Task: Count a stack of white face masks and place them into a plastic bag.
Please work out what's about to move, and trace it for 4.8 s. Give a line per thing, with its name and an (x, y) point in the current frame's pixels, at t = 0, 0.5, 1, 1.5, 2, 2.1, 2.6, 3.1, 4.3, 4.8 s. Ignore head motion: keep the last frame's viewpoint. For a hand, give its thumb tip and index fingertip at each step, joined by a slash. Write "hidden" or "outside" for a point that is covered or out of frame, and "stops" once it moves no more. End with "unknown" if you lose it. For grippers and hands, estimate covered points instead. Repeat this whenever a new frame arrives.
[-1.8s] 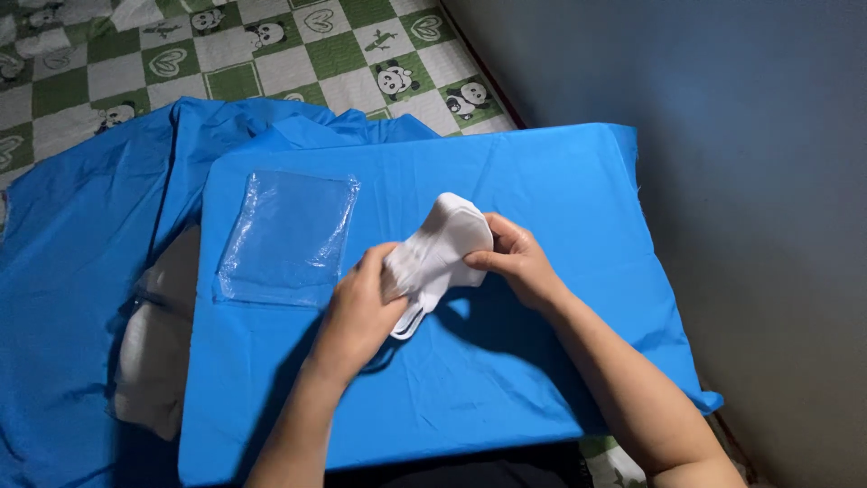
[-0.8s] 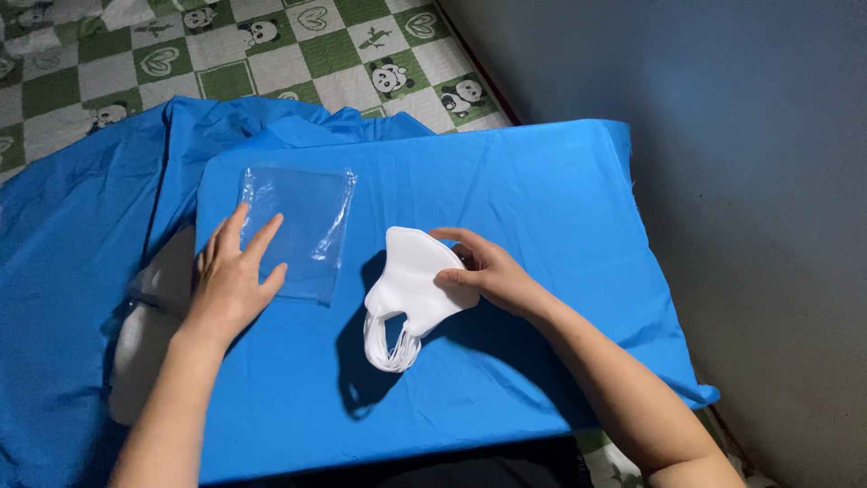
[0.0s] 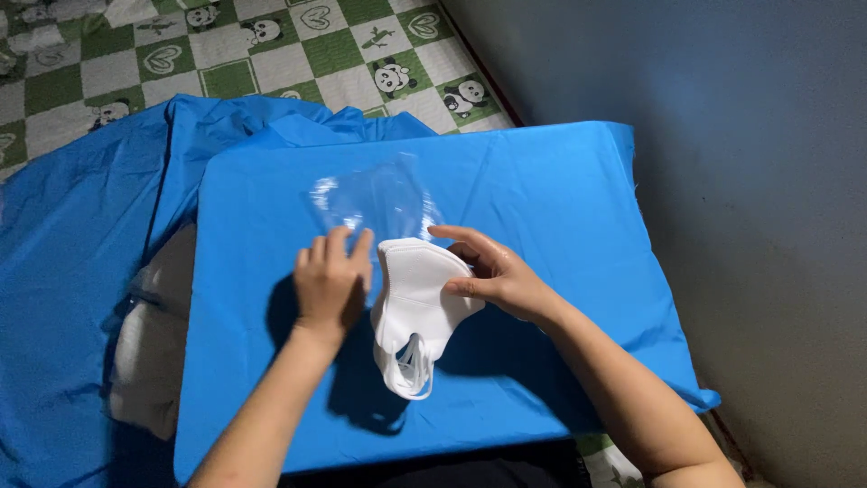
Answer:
stack of white face masks: (419, 298) (415, 291) (412, 291) (410, 292) (412, 289) (412, 286) (407, 283) (400, 279) (398, 255) (402, 223)
clear plastic bag: (375, 210) (396, 207) (396, 203) (399, 203) (403, 212) (401, 211) (397, 209) stops
left hand: (357, 244)/(363, 236) (381, 243)/(381, 228) (380, 232)/(383, 218) (386, 241)/(388, 220) (390, 256)/(346, 219) (395, 258)/(352, 225) (394, 256)/(392, 248) (385, 252)/(379, 254) (372, 266)/(364, 227) (369, 273)/(345, 222)
right hand: (445, 289)/(434, 230) (438, 288)/(426, 232) (435, 283)/(413, 256) (434, 287)/(411, 262) (433, 280)/(423, 248) (433, 276)/(426, 246) (429, 290)/(419, 254) (451, 295)/(408, 249) (448, 240)/(405, 220) (428, 228)/(373, 212)

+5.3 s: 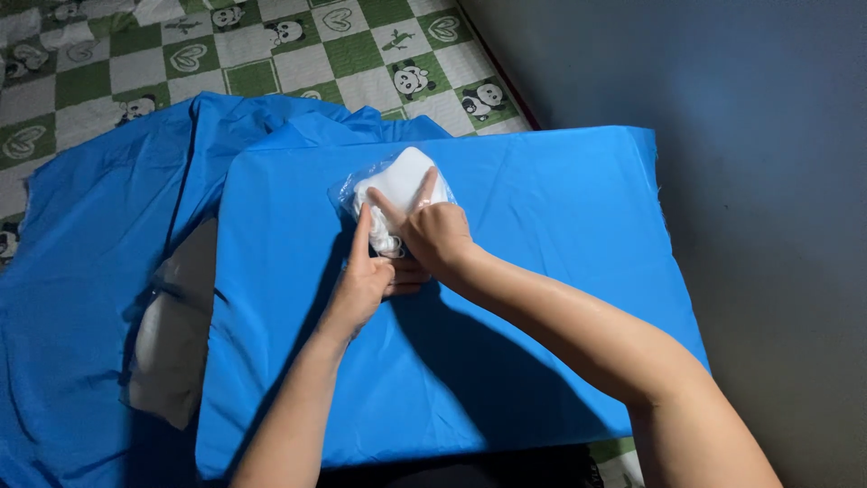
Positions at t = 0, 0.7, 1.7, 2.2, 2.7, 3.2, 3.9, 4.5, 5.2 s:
stack of white face masks: (404, 194) (417, 199) stops
clear plastic bag: (398, 198) (415, 212) stops
left hand: (399, 270)/(366, 191) (397, 272)/(377, 211) (431, 279)/(389, 229) (431, 247)/(418, 189) (407, 238)/(381, 196) (420, 234)/(406, 187) (411, 244)/(413, 210) (401, 249)/(400, 244) (432, 278)/(405, 248)
right hand: (402, 216)/(367, 186) (462, 242)/(436, 206) (461, 248)/(450, 205) (456, 248)/(457, 223) (453, 231)/(441, 205) (424, 278)/(420, 257) (451, 263)/(427, 236) (482, 262)/(450, 245) (472, 246)/(462, 247)

